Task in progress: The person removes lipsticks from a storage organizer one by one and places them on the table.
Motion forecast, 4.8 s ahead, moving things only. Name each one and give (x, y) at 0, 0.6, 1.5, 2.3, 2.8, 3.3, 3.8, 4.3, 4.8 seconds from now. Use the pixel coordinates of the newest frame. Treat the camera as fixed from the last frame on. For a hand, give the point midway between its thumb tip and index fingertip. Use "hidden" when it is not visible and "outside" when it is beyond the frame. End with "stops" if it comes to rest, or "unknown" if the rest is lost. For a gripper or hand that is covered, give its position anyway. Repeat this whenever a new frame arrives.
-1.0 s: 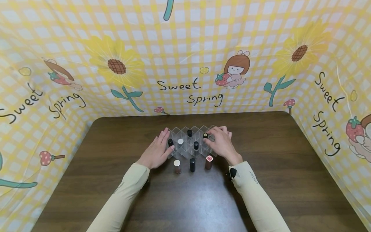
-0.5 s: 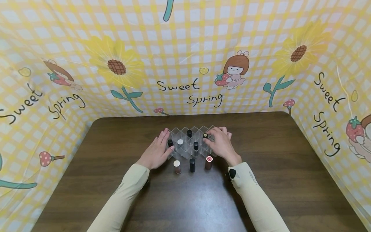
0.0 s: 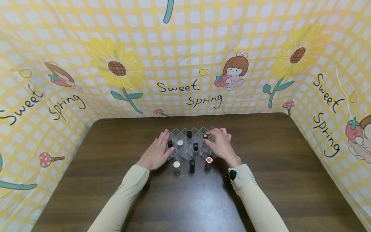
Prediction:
right hand: (198, 137) (197, 136) (198, 137) (198, 136) (199, 134) (199, 134) (200, 132) stops

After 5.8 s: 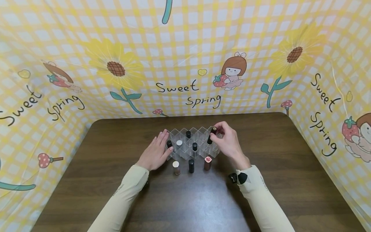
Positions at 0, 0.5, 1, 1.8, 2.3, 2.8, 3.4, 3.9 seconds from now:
black lipstick with gold top: (212, 135) (215, 137) (216, 139) (220, 144) (223, 146) (223, 149) (223, 153) (222, 156)
right hand: (206, 131) (209, 132) (210, 135) (215, 139) (217, 142) (217, 146) (216, 150) (215, 153)

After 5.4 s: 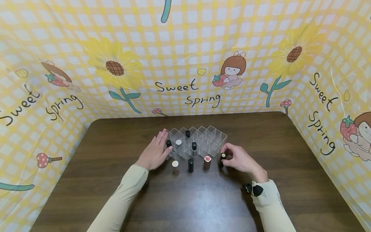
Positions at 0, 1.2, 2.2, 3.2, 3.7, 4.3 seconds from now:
right hand: (215, 157) (214, 156) (212, 133) unknown

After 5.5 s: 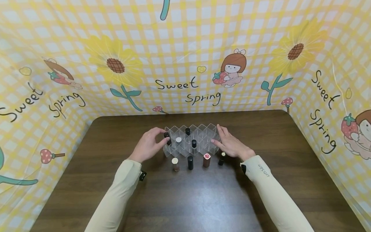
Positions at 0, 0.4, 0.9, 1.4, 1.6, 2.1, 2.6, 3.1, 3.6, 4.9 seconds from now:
black lipstick: (168, 139) (167, 138) (166, 140) (165, 143) (165, 146) (165, 153) (167, 161) (169, 168) (171, 175) (174, 181)
left hand: (162, 135) (161, 135) (161, 137) (160, 140) (160, 142) (159, 151) (162, 157) (164, 165) (166, 172) (170, 179)

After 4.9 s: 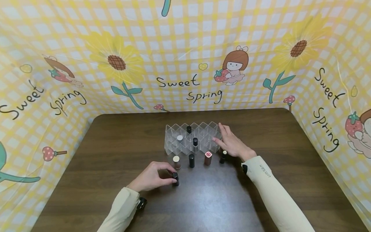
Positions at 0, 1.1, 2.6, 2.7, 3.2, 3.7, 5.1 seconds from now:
left hand: (171, 177) (171, 178) (160, 145) (162, 143) (172, 139) (175, 139) (175, 137)

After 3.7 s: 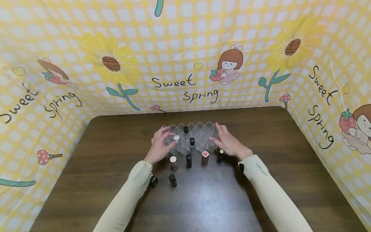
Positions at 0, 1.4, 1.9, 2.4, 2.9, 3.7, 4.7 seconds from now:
left hand: (171, 139) (171, 137) (172, 138) (171, 137) (171, 136) (169, 131) (172, 136)

